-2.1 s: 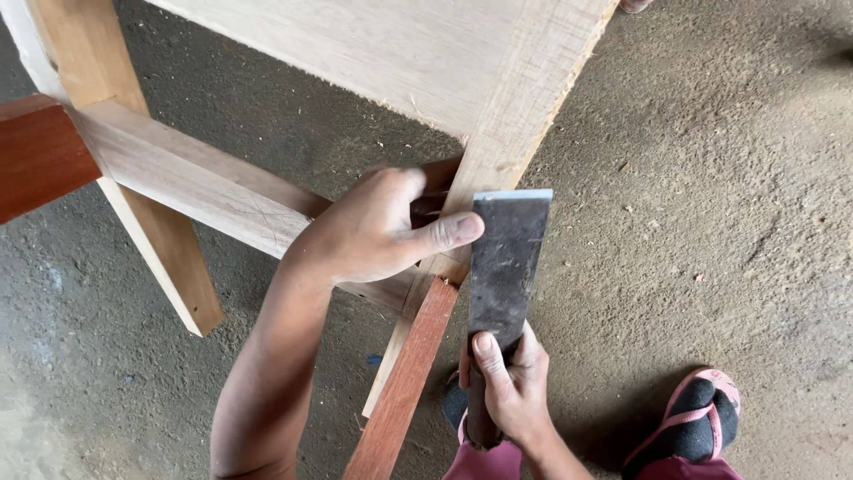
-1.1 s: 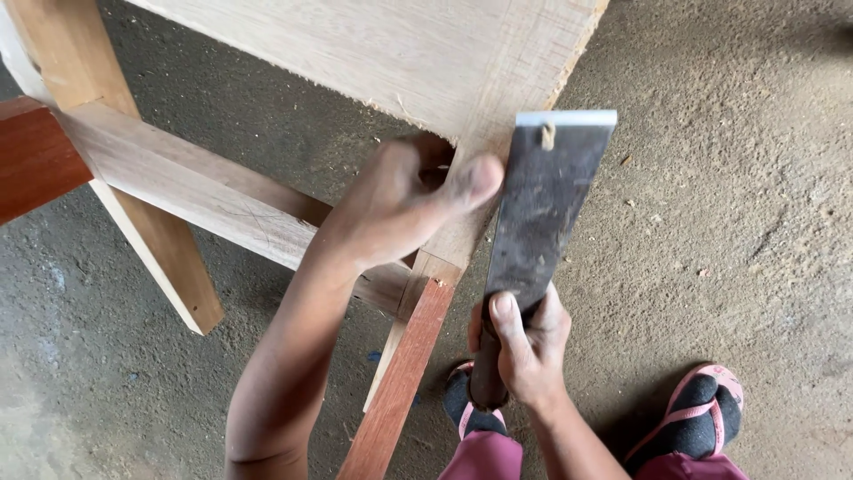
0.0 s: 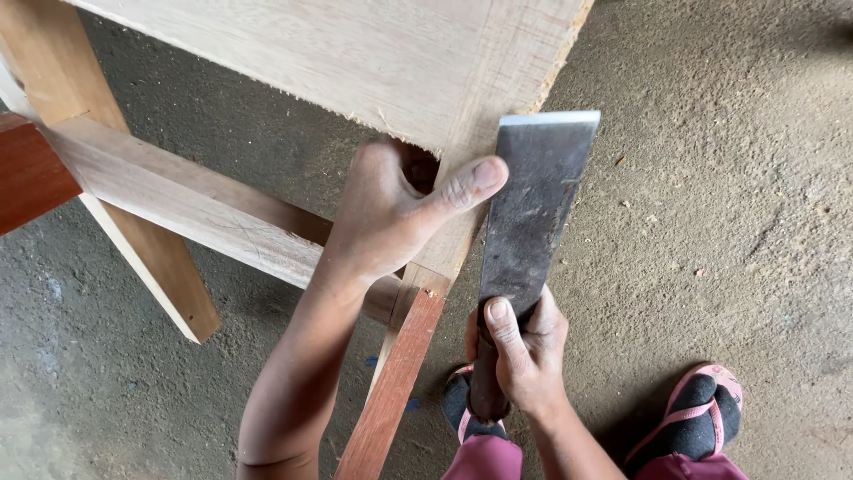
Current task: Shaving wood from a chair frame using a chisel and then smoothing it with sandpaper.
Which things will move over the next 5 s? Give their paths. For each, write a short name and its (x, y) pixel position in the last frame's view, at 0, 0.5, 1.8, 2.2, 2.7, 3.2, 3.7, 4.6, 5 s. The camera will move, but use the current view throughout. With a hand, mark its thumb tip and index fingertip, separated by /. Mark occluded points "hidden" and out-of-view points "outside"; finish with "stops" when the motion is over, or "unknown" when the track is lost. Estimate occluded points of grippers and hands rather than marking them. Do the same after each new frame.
wide steel chisel: (521, 253) (514, 273) (800, 279) (788, 349) (620, 306) (568, 307) (537, 383) (493, 418) (489, 421)
left hand: (485, 184)/(437, 227) (482, 204)/(449, 201) (428, 163)/(428, 217) (430, 167)/(355, 93) (311, 380)/(287, 339) outside (401, 413)/(347, 241) (458, 376)/(400, 319) (462, 376)/(401, 330)
right hand: (495, 303)/(492, 302) (489, 314)/(487, 314) (810, 254)/(775, 326) (758, 339)/(752, 336) (635, 313)/(606, 291) (572, 309)/(540, 314) (530, 409)/(521, 385) (487, 450)/(471, 415) (477, 453)/(466, 413)

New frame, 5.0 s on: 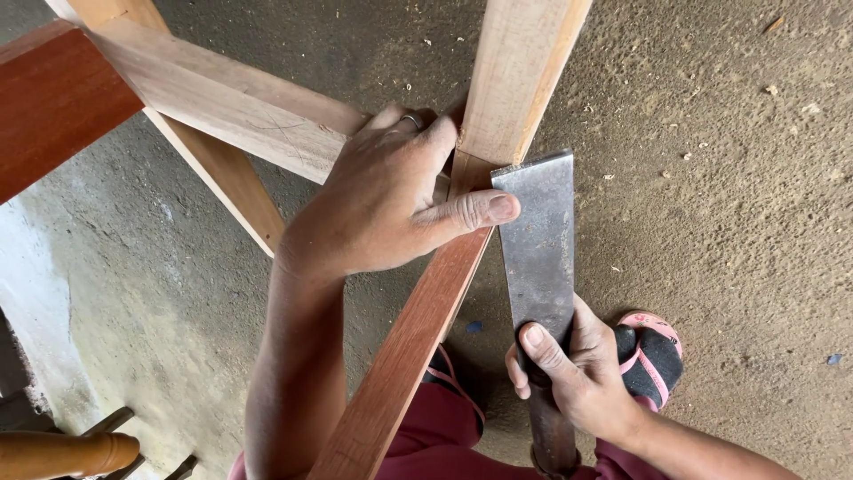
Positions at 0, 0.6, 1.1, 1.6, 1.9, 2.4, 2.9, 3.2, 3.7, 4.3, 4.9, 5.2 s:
wide steel chisel: (542, 304) (527, 296) (515, 291) (532, 280) (519, 285) (507, 286) (571, 254) (633, 195) (543, 246) (521, 246) (531, 245) (532, 249)
left hand: (506, 218)/(444, 189) (506, 208)/(438, 189) (496, 226)/(432, 205) (492, 178)/(443, 180) (494, 235)/(453, 171) (490, 213)/(455, 178) (509, 183)/(466, 147) (516, 145)/(452, 199) (528, 194)/(444, 60) (516, 251)/(502, 162) (540, 255)/(505, 217) (540, 257)/(499, 207)
right hand: (529, 333)/(518, 298) (504, 324)/(502, 306) (493, 317)/(489, 307) (521, 305)/(515, 302) (511, 305)/(502, 300) (499, 307)/(485, 298) (556, 280)/(545, 269) (654, 181)/(605, 212) (519, 265)/(590, 188) (507, 274)/(556, 208) (513, 276)/(560, 211) (515, 282)/(561, 215)

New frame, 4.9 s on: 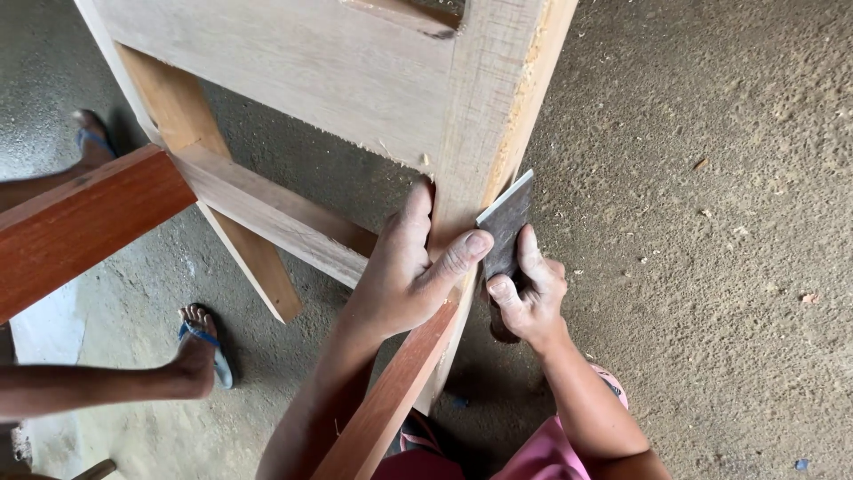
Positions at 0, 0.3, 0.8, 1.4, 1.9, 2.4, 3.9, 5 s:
wide steel chisel: (503, 253) (502, 256) (507, 253) (508, 263) (506, 262) (515, 247) (500, 240) (481, 212)
left hand: (481, 245)/(464, 224) (481, 247)/(459, 217) (487, 232)/(460, 217) (489, 249)/(466, 200) (486, 240)/(461, 212) (493, 220)/(466, 208) outside (471, 142)/outside
right hand: (490, 280)/(522, 226) (491, 283)/(521, 229) (495, 277)/(525, 222) (494, 288)/(526, 231) (490, 285)/(530, 231) (497, 271)/(540, 214) (494, 242)/(524, 183) (460, 243)/(508, 176)

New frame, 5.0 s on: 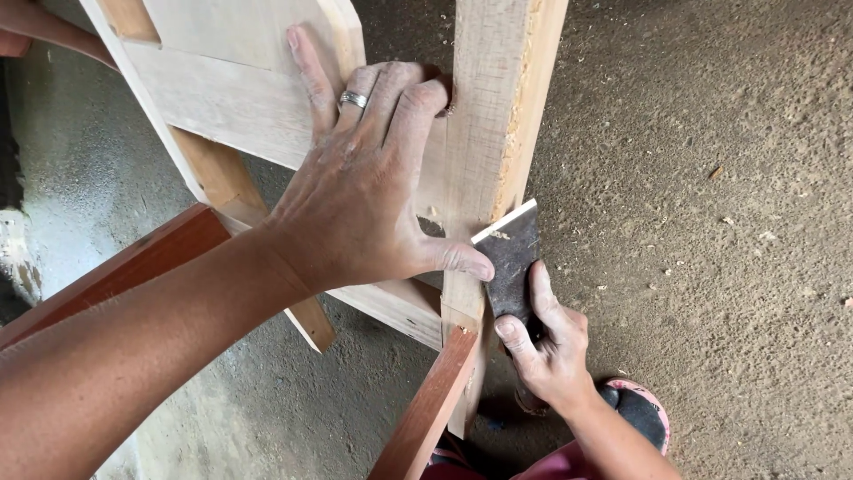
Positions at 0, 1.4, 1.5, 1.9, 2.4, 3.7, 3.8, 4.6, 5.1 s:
wide steel chisel: (514, 296) (519, 295) (520, 295) (524, 288) (521, 304) (514, 319) (513, 319) (521, 311) (516, 316)
left hand: (499, 282)/(444, 94) (483, 274)/(454, 112) (486, 269)/(458, 109) (505, 258)/(454, 114) (489, 271)/(454, 107) (471, 270)/(453, 117) (481, 265)/(454, 114) (496, 253)/(447, 126) (485, 257)/(444, 126)
right hand: (499, 324)/(535, 262) (499, 316)/(540, 261) (500, 317)/(542, 260) (506, 309)/(550, 250) (504, 323)/(544, 267) (499, 325)/(519, 302) (499, 323)/(515, 302) (505, 317)/(520, 297) (502, 322)/(514, 302)

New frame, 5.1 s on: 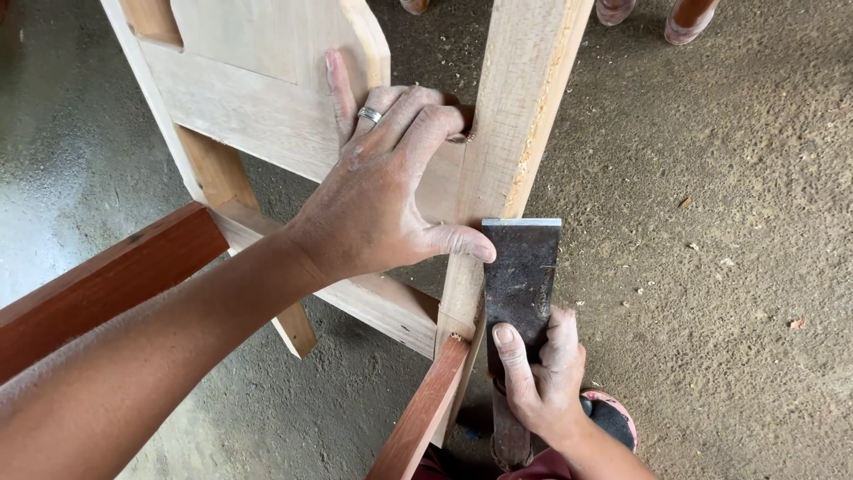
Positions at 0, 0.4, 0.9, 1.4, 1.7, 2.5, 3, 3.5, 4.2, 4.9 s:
wide steel chisel: (517, 325) (523, 309) (517, 309) (516, 316) (514, 312) (519, 313) (520, 303) (523, 295) (529, 284) (525, 274)
left hand: (493, 264)/(461, 134) (512, 241)/(465, 138) (499, 274)/(462, 133) (498, 282)/(464, 138) (501, 279)/(464, 144) (502, 265)/(463, 141) (507, 250)/(459, 148) (513, 237)/(461, 159) (527, 225)/(461, 164) (508, 275)/(466, 83)
right hand: (503, 330)/(516, 311) (509, 315)/(525, 291) (505, 316)/(519, 294) (504, 326)/(512, 308) (503, 321)/(512, 298) (508, 319)/(517, 296) (508, 312)/(520, 293) (510, 303)/(522, 282) (518, 293)/(527, 272) (528, 272)/(512, 264)

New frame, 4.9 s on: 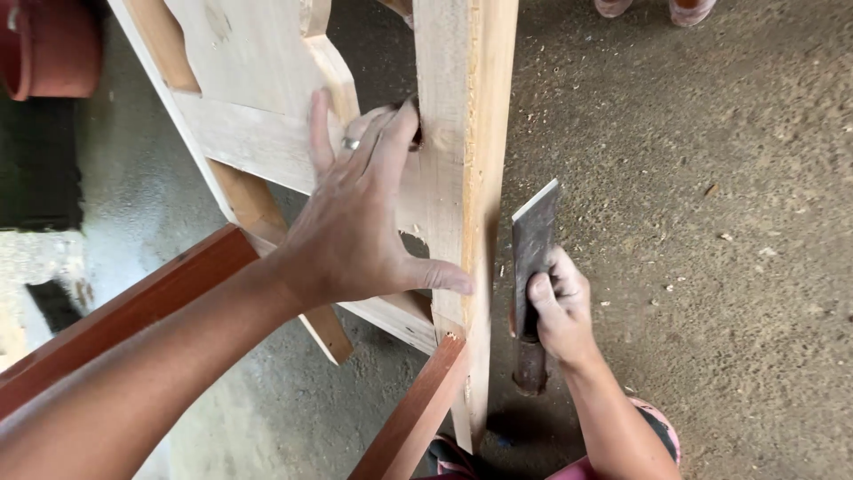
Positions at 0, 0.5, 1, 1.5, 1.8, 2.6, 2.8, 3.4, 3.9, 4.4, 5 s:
wide steel chisel: (530, 283) (510, 282) (509, 292) (504, 282) (503, 295) (503, 272) (502, 281) (508, 279) (507, 268) (506, 279) (500, 272)
left hand: (474, 292)/(418, 114) (487, 276)/(426, 126) (485, 286)/(431, 142) (480, 277)/(427, 151) (478, 292)/(431, 149) (476, 266)/(426, 163) (476, 280)/(426, 165) (475, 265)/(425, 163) (480, 250)/(423, 165) (470, 261)/(420, 158) (464, 254)/(412, 162)
right hand: (531, 280)/(519, 273) (504, 280)/(508, 281) (503, 293)/(509, 299) (498, 284)/(508, 290) (498, 295)/(508, 303) (499, 277)/(505, 278) (499, 284)/(509, 292) (502, 281)/(510, 284) (504, 269)/(511, 274) (503, 280)/(507, 282) (498, 273)/(505, 280)

